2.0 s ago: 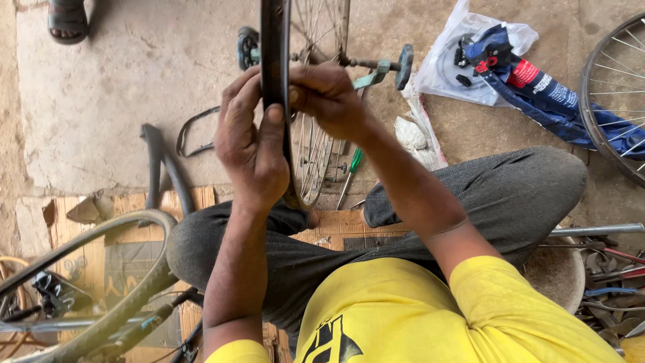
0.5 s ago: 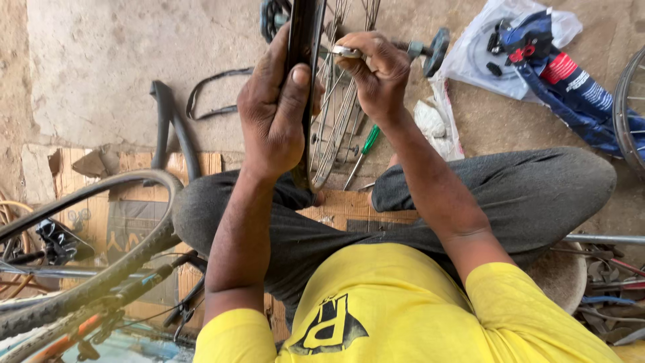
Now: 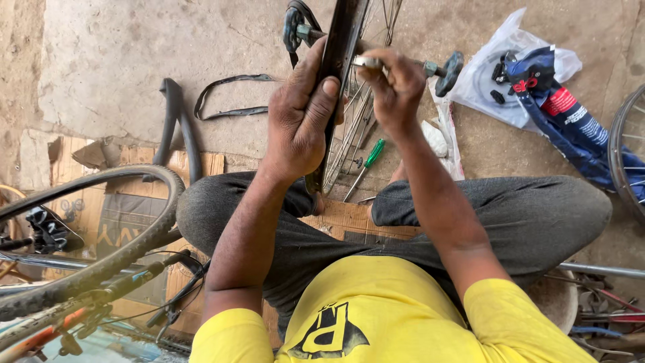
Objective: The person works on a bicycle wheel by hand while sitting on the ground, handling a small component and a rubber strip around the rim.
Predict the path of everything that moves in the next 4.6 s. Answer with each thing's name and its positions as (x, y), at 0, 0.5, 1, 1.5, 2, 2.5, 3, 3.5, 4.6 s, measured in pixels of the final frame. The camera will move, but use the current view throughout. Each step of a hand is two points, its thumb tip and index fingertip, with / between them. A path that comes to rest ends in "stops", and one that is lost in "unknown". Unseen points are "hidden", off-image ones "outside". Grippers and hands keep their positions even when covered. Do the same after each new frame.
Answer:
round metal spoke wrench: (368, 63) (356, 70) (353, 75) (343, 82) (355, 75) (351, 83) (350, 86) (424, 53) (437, 53)
left hand: (330, 84)/(325, 37) (330, 77)/(335, 43) (329, 70)/(331, 39) (324, 67)/(318, 29) (330, 70)/(328, 36) (332, 72)/(337, 57) (331, 72)/(326, 66) (337, 94)/(341, 93) (350, 106)/(342, 69)
right hand: (359, 65)/(363, 59) (355, 81)/(354, 58) (352, 82)/(346, 57) (330, 43)/(319, 63) (331, 69)/(345, 70) (355, 100)/(349, 79) (364, 93)/(340, 102) (412, 76)/(419, 68) (428, 73)/(435, 66)

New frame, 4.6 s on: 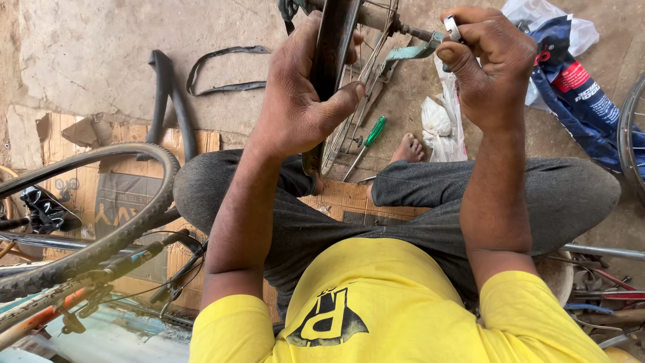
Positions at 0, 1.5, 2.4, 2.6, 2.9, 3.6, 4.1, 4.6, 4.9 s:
spoked bicycle wheel without tire: (348, 55) (348, 52) (354, 45) (356, 46) (358, 48) (357, 43) (357, 41) (357, 34) (353, 34)
round metal spoke wrench: (453, 29) (376, 8) (381, 17) (381, 17) (377, 38) (358, 7) hidden hidden hidden
left hand: (356, 87)/(348, 44) (342, 76)/(338, 44) (349, 87)/(353, 61) (353, 94)/(356, 64) (357, 79)/(337, 37) (358, 76)/(343, 29) (377, 78)/outside (387, 81)/outside (387, 85)/outside
right hand: (442, 52)/(449, 44) (366, 12)/(371, 6) (378, 32)/(380, 19) (376, 27)/(378, 20) (377, 39)/(375, 30) (355, 14)/outside (344, 57)/(353, 34) (372, 50)/(365, 15) (382, 7)/(351, 10)

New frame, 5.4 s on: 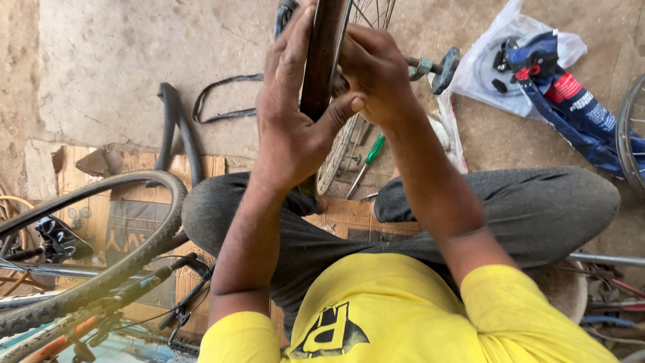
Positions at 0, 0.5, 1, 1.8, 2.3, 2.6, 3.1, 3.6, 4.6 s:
spoked bicycle wheel without tire: (335, 61) (340, 58) (343, 64) (338, 74) (333, 73) (334, 76) (336, 71) (339, 71) (349, 65)
round metal spoke wrench: hidden (344, 74) (406, 54) (450, 38) (357, 34) (359, 34) (357, 37) (323, 59) (308, 63)
left hand: (364, 106)/(305, 26) (359, 110)/(326, 57) (353, 118)/(327, 57) (351, 109)/(341, 81) (333, 106)/(326, 50) (333, 105)/(333, 65) (336, 107)/(331, 61) (303, 66)/(308, 34) (292, 71)/(303, 36)
right hand: (346, 44)/(326, 57) (373, 73)/(354, 65) (439, 47)/(416, 52) (471, 35)/(455, 38) (358, 44)/(363, 33) (356, 44)/(362, 35) (353, 50)/(359, 43) (306, 84)/(318, 67) (317, 84)/(308, 60)

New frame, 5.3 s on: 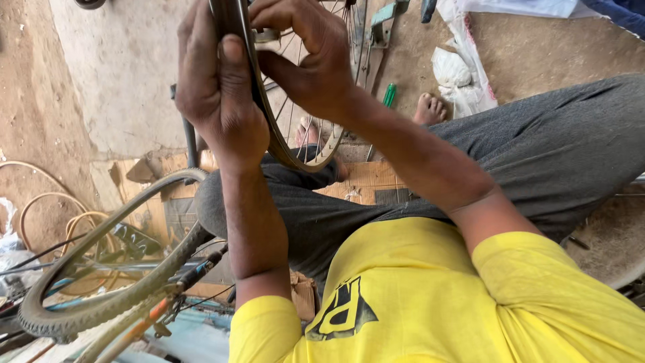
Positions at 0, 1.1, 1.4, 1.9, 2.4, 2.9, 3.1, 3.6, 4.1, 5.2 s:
spoked bicycle wheel without tire: (282, 55) (266, 45) (263, 45) (266, 49) (259, 46) (250, 42) (257, 42) (264, 30) hidden (281, 39)
left hand: (226, 51)/(215, 13) (239, 75)/(251, 42) (234, 75)/(251, 45) (261, 69)/(247, 36) (254, 75)/(242, 36) (258, 70)/(234, 39) (263, 58)/(237, 26) (271, 46)/(244, 9) (301, 24)/outside (285, 67)/(267, 39)
right hand: (243, 58)/(248, 42) (316, 60)/(302, 63) (254, 86)/(277, 59) (258, 75)/(263, 56) (280, 101)/(250, 62) (247, 46)/(258, 16) (243, 36)/(263, 19) (262, 51)/(290, 38) (288, 28)/(289, 19) (299, 87)/(292, 68)

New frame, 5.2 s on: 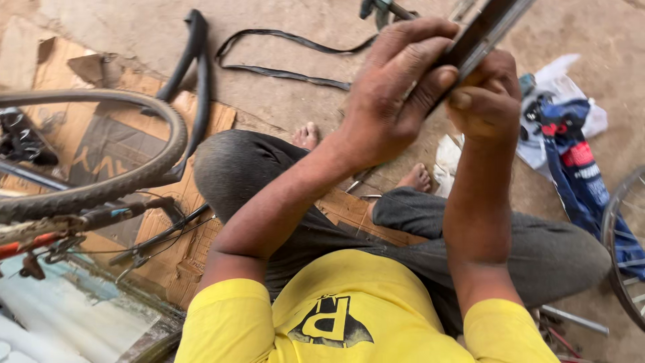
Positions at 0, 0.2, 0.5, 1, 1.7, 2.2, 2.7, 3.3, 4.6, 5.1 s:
spoked bicycle wheel without tire: (469, 50) (465, 54) (461, 55) (448, 54) (441, 72) (453, 76) (451, 76) (451, 73) (444, 93) (421, 123)
round metal spoke wrench: hidden hidden hidden hidden (525, 123) (499, 116) (486, 118) (484, 94) (444, 71) (442, 78)
left hand: (450, 74)/(455, 42) (449, 77)/(456, 48) (445, 68)/(443, 49) (435, 64)/(441, 65) (438, 73)/(417, 85) (448, 118)/(448, 70) (440, 111)/(455, 52) (438, 110)/(461, 59) (447, 67)/(458, 40) (419, 62)/(418, 68)
right hand: (442, 97)/(440, 77) (443, 109)/(451, 81) (435, 118)/(439, 78) (405, 84)/(427, 69) (512, 140)/(520, 133) (494, 131)/(498, 116) (478, 132)/(486, 118) (482, 107)/(480, 95) (436, 86)/(456, 67) (398, 108)/(398, 97)

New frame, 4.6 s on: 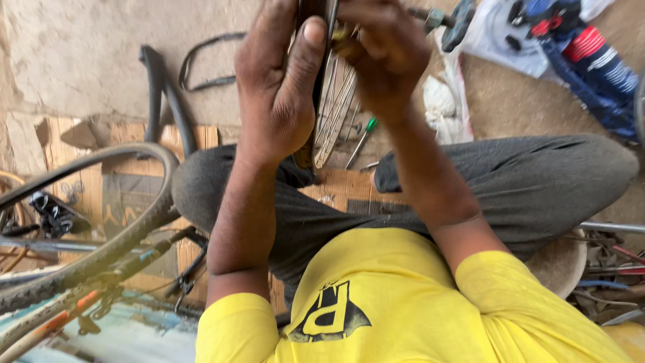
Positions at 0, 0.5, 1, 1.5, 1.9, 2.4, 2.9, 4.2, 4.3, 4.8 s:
spoked bicycle wheel without tire: (328, 61) (337, 95) (335, 70) (335, 25) (341, 16) (344, 23) (340, 25) (349, 39) (351, 39) (341, 34)
round metal spoke wrench: (341, 32) (339, 40) (338, 49) (337, 57) hidden hidden hidden (370, 153) (388, 119) (453, 54)
left hand: (313, 34)/outside (304, 35)/(311, 39) (313, 37)/(325, 16) (315, 43)/outside (319, 50)/outside (329, 45)/outside (324, 62)/(325, 10) (359, 77)/outside (355, 78)/(344, 11) (326, 62)/(322, 20)
right hand: (340, 51)/(349, 24) (340, 80)/(336, 68) unknown

